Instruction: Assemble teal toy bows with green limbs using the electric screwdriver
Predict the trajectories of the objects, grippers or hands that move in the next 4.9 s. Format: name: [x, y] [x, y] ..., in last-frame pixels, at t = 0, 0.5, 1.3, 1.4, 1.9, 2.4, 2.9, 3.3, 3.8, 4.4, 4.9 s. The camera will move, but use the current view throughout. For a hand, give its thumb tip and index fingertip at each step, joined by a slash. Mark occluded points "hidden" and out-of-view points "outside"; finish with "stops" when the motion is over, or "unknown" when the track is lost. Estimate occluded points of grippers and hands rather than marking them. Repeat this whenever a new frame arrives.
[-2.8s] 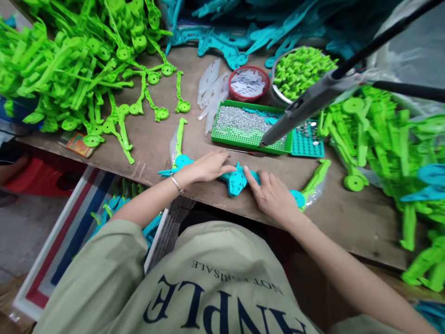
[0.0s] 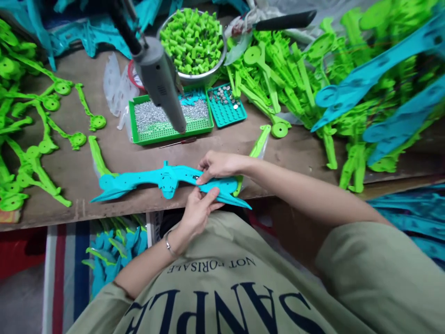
teal toy bow with green limbs: [168, 178] [173, 174] [182, 171] [181, 172] [178, 171] [175, 174] [179, 177] [179, 177] [188, 176] [185, 185] [182, 190]
left hand: [220, 188]/[214, 187] [220, 184]/[211, 185] [222, 188]/[215, 189] [222, 189]/[215, 190] [226, 183]/[216, 186] [228, 182]/[218, 184] [231, 181]/[222, 181] [234, 180]/[225, 179] [200, 200]/[204, 202] [126, 195]/[127, 193] [131, 201]/[127, 198]
right hand: [196, 185]/[201, 183] [247, 184]/[247, 193] [238, 191]/[235, 159] [237, 193]/[233, 160] [248, 197]/[244, 193] [244, 184]/[239, 181] [236, 174]/[246, 169] [180, 158]/[188, 164] [171, 158]/[182, 163] [181, 165]/[193, 173] [171, 171]/[186, 174]

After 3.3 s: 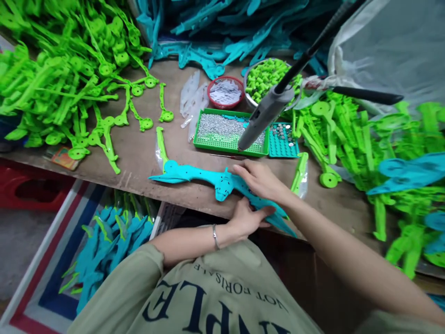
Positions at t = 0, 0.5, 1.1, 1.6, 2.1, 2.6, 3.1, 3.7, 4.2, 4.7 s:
teal toy bow with green limbs: [223, 183] [225, 185] [227, 192] [226, 195] [231, 194] [228, 194] [226, 193] [218, 188] [228, 189] [229, 180]
left hand: [281, 206]/[266, 202] [249, 211]/[244, 215] [176, 180]/[172, 178] [181, 187]/[173, 182] [178, 184]/[177, 188] [178, 212]/[177, 175] [181, 208]/[176, 169] [175, 205]/[176, 167] [184, 202]/[183, 208] [176, 190]/[172, 200]
right hand: [234, 166]/[234, 174] [218, 163]/[222, 170] [224, 172]/[230, 184] [216, 174]/[226, 182] [196, 185]/[206, 194] [197, 185]/[208, 198] [195, 184]/[207, 199] [190, 178]/[207, 197] [196, 177]/[210, 191] [192, 169]/[202, 176]

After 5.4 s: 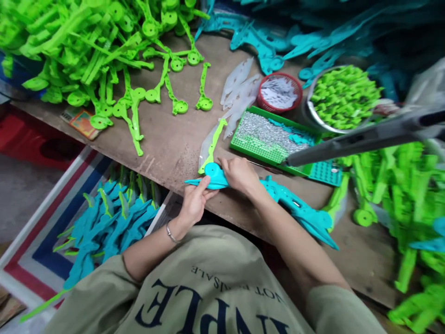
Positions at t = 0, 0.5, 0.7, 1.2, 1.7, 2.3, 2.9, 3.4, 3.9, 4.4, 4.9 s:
teal toy bow with green limbs: [268, 188] [270, 185] [271, 187] [273, 188] [268, 185] [266, 184] [269, 193] [257, 191] [271, 186] [265, 184] [266, 185]
gray electric screwdriver: [355, 140] [355, 140] [355, 140] [355, 140] [321, 121] [297, 117] [290, 158] [292, 142] [293, 130] [294, 121] [282, 118]
left hand: [211, 176]/[214, 179] [202, 167]/[205, 173] [203, 167]/[204, 172] [202, 170]/[202, 172] [202, 170]/[200, 172] [201, 171]/[200, 174] [202, 172]/[204, 175] [202, 174]/[204, 176] [201, 172]/[203, 176] [211, 176]/[203, 165] [232, 183]/[217, 159]
right hand: [219, 165]/[220, 163] [220, 154]/[226, 164] [226, 156]/[227, 163] [294, 164]/[337, 163] [276, 112]/[280, 110] [256, 112]/[262, 113] [218, 160]/[225, 153] unknown

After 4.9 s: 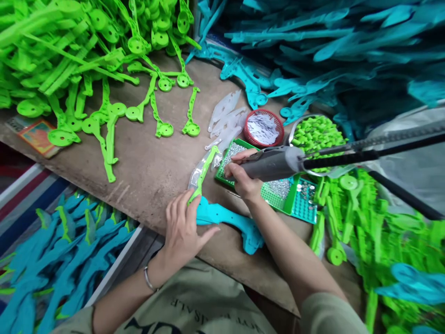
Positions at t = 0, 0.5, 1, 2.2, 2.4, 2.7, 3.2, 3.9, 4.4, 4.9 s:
teal toy bow with green limbs: [250, 233] [235, 239] [249, 235] [271, 231] [268, 229] [281, 238] [273, 231] [269, 232] [289, 238] [285, 241]
gray electric screwdriver: [268, 164] [290, 210] hidden [349, 185] [346, 183] outside [382, 268] outside outside outside
left hand: [216, 223]/[201, 197] [218, 220]/[196, 192] [210, 217]/[195, 193] [222, 216]/[230, 206] [219, 215]/[228, 205] [242, 228]/[250, 215] [257, 236]/[259, 223] [263, 237]/[262, 217] [265, 227]/[268, 213] [284, 172]/[282, 179]
right hand: [230, 163]/[235, 160] [227, 202]/[230, 190] unknown

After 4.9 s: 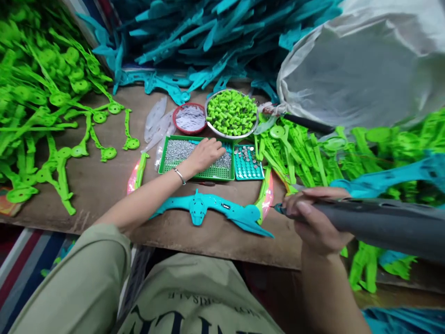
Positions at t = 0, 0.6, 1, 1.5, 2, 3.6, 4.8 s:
gray electric screwdriver: [379, 223] [357, 214] [357, 214] [350, 208] [344, 204] [234, 143] hidden
left hand: [218, 151]/[221, 157] [231, 209]/[230, 207] [227, 207]/[228, 209] [225, 206]/[227, 208] [224, 205]/[227, 208] [214, 218]/[225, 204] [219, 221]/[226, 204]
right hand: [298, 203]/[308, 194] [285, 199]/[292, 189] [282, 200]/[288, 190] [276, 196]/[282, 186] [270, 194]/[276, 183] [205, 147]/[211, 144] unknown

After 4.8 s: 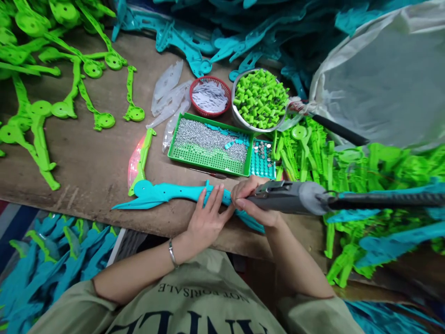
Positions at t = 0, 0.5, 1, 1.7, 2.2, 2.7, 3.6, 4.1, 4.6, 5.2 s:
gray electric screwdriver: hidden [291, 141] [297, 141] [330, 223] [336, 165] [278, 138] [401, 248] [349, 225] [326, 158] [315, 156]
left hand: [225, 214]/[237, 199] [221, 212]/[235, 199] [221, 212]/[236, 200] [220, 212]/[239, 199] [222, 212]/[236, 200] [221, 211]/[235, 199] [220, 209]/[238, 199] [220, 210]/[238, 199] [219, 211]/[235, 199] [226, 199]/[230, 189]

